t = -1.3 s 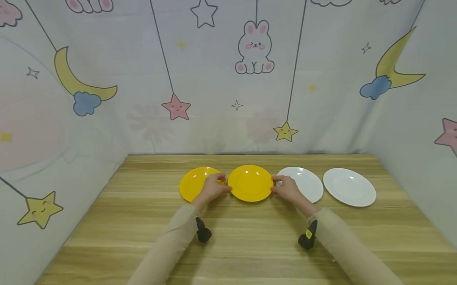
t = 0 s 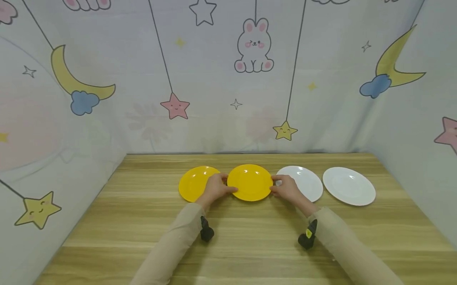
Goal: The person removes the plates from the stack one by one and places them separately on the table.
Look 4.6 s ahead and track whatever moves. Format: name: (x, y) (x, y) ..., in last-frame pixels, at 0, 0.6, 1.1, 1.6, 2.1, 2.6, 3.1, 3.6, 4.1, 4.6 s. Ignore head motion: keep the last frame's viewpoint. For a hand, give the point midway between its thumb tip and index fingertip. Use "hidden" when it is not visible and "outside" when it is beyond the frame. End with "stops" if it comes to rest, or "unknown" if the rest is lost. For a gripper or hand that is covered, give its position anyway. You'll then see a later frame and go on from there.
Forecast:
yellow plate: (250, 182) (248, 182) (246, 182) (241, 181) (235, 179) (226, 176) (208, 175) (187, 171) (166, 174) (153, 176)
left hand: (231, 183) (228, 181) (224, 179) (219, 175) (213, 173) (203, 171) (186, 169) (164, 170) (143, 174) (133, 176)

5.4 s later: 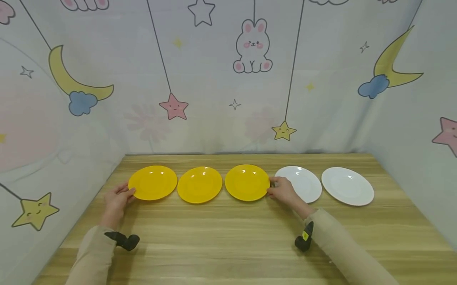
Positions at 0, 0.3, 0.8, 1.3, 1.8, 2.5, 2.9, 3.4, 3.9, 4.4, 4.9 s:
left hand: (131, 184) (131, 186) (131, 187) (132, 190) (132, 191) (129, 188) (149, 175) (190, 173) (212, 178) (219, 179) (222, 182)

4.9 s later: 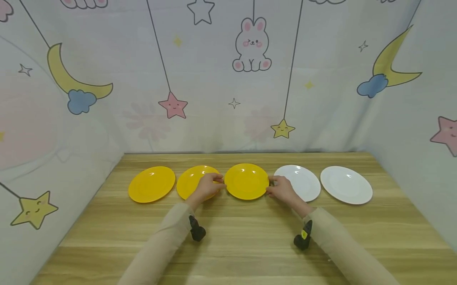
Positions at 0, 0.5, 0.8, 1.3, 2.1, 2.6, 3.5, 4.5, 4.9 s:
yellow plate: (246, 181) (246, 181) (247, 181) (247, 181) (245, 181) (242, 181) (230, 180) (213, 191) (200, 207)
left hand: (221, 180) (223, 180) (225, 184) (230, 185) (227, 182) (221, 177) (207, 177) (189, 189) (176, 199)

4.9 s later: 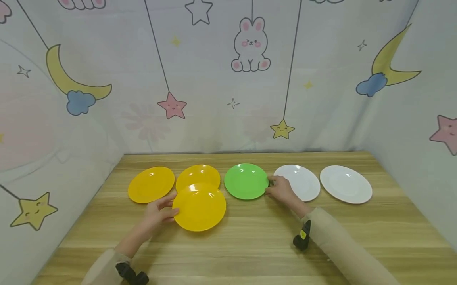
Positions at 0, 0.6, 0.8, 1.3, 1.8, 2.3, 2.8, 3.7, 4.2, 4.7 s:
yellow plate: (199, 207) (187, 214) (186, 221) (192, 228) stops
left hand: (175, 200) (164, 206) (164, 210) (170, 215) stops

